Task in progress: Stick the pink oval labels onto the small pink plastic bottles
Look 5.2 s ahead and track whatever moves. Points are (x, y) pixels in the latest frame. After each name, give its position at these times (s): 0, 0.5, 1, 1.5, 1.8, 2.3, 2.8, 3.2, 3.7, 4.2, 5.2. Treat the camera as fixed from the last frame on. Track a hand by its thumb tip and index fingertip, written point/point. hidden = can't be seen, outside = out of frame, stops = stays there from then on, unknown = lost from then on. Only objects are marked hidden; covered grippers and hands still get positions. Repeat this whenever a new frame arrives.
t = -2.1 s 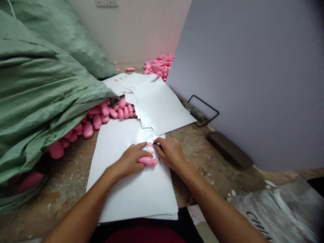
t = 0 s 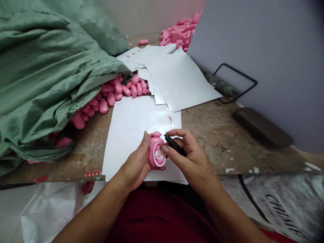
small pink plastic bottle: (156, 150) (156, 149) (156, 147) (159, 151) (158, 151) (159, 149) (141, 144) (143, 140) (154, 149) (153, 146) (153, 146)
black pen-like tool: (175, 145) (174, 144) (175, 144) (176, 141) (176, 140) (180, 144) (180, 138) (178, 147) (174, 144) (170, 142) (170, 141)
left hand: (147, 129)/(163, 136) (148, 129)/(162, 135) (169, 157)/(162, 135) (159, 139)/(165, 141) (158, 136)/(166, 143) (155, 138)/(161, 136) (158, 145)/(148, 131) (159, 143)/(148, 130) (145, 133)/(159, 135) (146, 131)/(157, 133) (152, 134)/(157, 133)
right hand: (163, 146)/(166, 137) (162, 145)/(166, 136) (163, 144)/(165, 138) (163, 144)/(169, 135) (162, 145)/(168, 135) (167, 147)/(169, 136) (168, 141)/(169, 139) (161, 149)/(166, 153) (159, 146)/(163, 150) (158, 144)/(163, 150) (158, 142)/(157, 145)

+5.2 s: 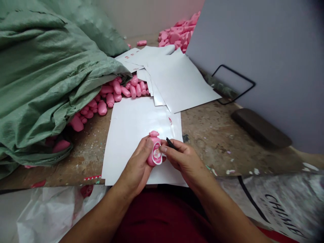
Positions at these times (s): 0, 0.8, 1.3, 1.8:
small pink plastic bottle: (154, 149) (152, 150) (139, 160) hidden
black pen-like tool: (171, 144) (172, 138) (170, 141) (170, 151)
pink oval label: (157, 153) (153, 153) (139, 162) hidden
left hand: (153, 138)/(158, 136) (166, 164)/(159, 138) (134, 153)/(144, 148) (74, 202)/(75, 196)
right hand: (159, 145)/(158, 148) (160, 139)/(163, 143) (157, 145)/(163, 144) (158, 157)/(162, 155)

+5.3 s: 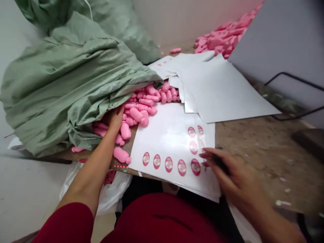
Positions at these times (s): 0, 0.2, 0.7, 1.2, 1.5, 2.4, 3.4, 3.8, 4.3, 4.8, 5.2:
small pink plastic bottle: (122, 155) (122, 155) (130, 150) (170, 140) (174, 141) (176, 141) (186, 158) (186, 158) (183, 157) hidden hidden
black pen-like tool: (220, 163) (195, 181) (207, 164) (198, 164) (198, 165) (225, 164) hidden hidden hidden hidden (192, 167)
pink oval label: (182, 167) (182, 167) (182, 167) (182, 167) (182, 167) (198, 166) (185, 164) (184, 164) (181, 159) hidden hidden
left hand: (125, 109)/(126, 109) (118, 132)/(122, 127) (134, 153)/(135, 147) (176, 139)/(173, 134) (181, 142)/(177, 137) (182, 138)/(178, 138) (181, 140)/(192, 147) (188, 148)/(192, 147) (196, 173)/(187, 146) (112, 151)/(115, 142) (133, 138)/(132, 131)
right hand: (208, 160)/(202, 151) (191, 176)/(179, 167) (199, 161)/(197, 160) (196, 163)/(194, 164) (197, 163)/(194, 166) (205, 158)/(214, 167) (194, 154)/(200, 162) (193, 154)/(198, 162) (196, 153)/(197, 156) (190, 154)/(192, 158) (186, 164)/(184, 166)

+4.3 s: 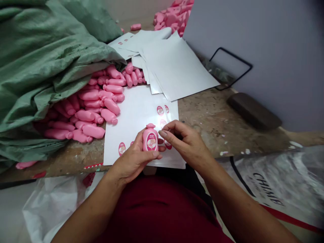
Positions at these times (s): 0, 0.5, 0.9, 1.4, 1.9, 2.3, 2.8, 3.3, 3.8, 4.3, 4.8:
small pink plastic bottle: (93, 131) (93, 131) (94, 127) (137, 131) (135, 125) (137, 127) (136, 127) (136, 128) (144, 134) (145, 136) (147, 136)
black pen-like tool: hidden hidden (162, 146) (167, 141) (163, 139) (162, 139) (162, 137) (164, 138) (164, 136) (164, 134) (164, 132)
pink oval label: (144, 146) (144, 146) (144, 146) (144, 146) (144, 146) (144, 146) (144, 146) (149, 141) (146, 135) stops
left hand: (162, 152)/(154, 128) (73, 155)/(76, 143) (99, 133)/(97, 125) (139, 136)/(138, 131) (143, 128)/(139, 123) (140, 123)/(139, 122) (140, 124)/(140, 122) (139, 125)/(138, 123) (134, 119)/(147, 122) (133, 121)/(149, 123) (160, 146)/(154, 127)
right hand: (160, 132)/(163, 135) (156, 134)/(159, 138) (156, 145)/(155, 147) (162, 139)/(161, 141) (159, 137)/(159, 139) (159, 136)/(159, 140) (157, 136)/(157, 138) (154, 136)/(160, 140) (153, 129)/(155, 134) (151, 130)/(156, 136) (151, 132)/(155, 126)

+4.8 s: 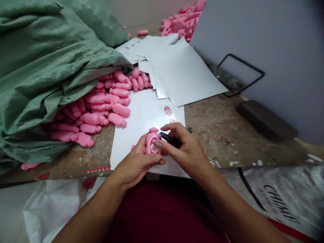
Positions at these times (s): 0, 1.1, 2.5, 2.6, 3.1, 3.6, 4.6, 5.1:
small pink plastic bottle: (84, 140) (103, 133) (133, 132) (133, 132) (143, 144) (144, 143) hidden hidden
small pink plastic bottle: (62, 136) (62, 136) (62, 136) (62, 136) (62, 136) (62, 136) (62, 136) (114, 134)
black pen-like tool: (171, 140) (161, 146) (161, 145) hidden hidden hidden hidden (153, 148)
left hand: (167, 155)/(160, 133) (110, 137)/(108, 129) (140, 130)/(138, 127) (141, 130)/(138, 127) (133, 128)/(148, 132) (137, 130)/(150, 132) (68, 158)/(76, 144) (121, 135)/(120, 127)
right hand: (157, 139)/(161, 133) (158, 145)/(156, 146) (151, 143)/(157, 147) (152, 140)/(160, 145) (150, 140)/(154, 143) (151, 139)/(155, 143) (151, 146)/(154, 145) (149, 147)/(148, 148)

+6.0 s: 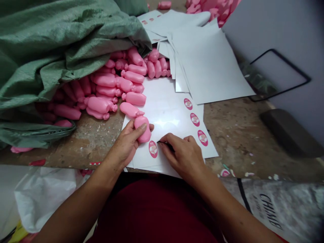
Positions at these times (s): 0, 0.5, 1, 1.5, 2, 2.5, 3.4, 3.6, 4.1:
small pink plastic bottle: (142, 128) (142, 129) (155, 146) (156, 148) (133, 160) hidden hidden hidden hidden
small pink plastic bottle: hidden hidden hidden hidden hidden hidden (150, 128) (162, 130) (178, 130)
black pen-like tool: (166, 144) hidden hidden hidden (174, 147) hidden hidden hidden hidden
pink oval label: (153, 149) (160, 147) (159, 153) (159, 152) (134, 165) hidden hidden hidden hidden
left hand: (147, 124)/(146, 121) (150, 125)/(146, 120) (142, 124)/(163, 130) (155, 133)/(162, 131) (139, 183)/(139, 147) (92, 121)/(101, 112) (160, 128)/(154, 118) (172, 127)/(164, 119) (186, 124)/(181, 120)
right hand: (161, 142)/(161, 145) (163, 141)/(171, 147) (164, 144)/(167, 148) (164, 144)/(168, 148) (158, 149)/(164, 141) (180, 139)/(178, 139) (215, 138)/(211, 144) (195, 147)/(192, 149) (192, 144)/(191, 148)

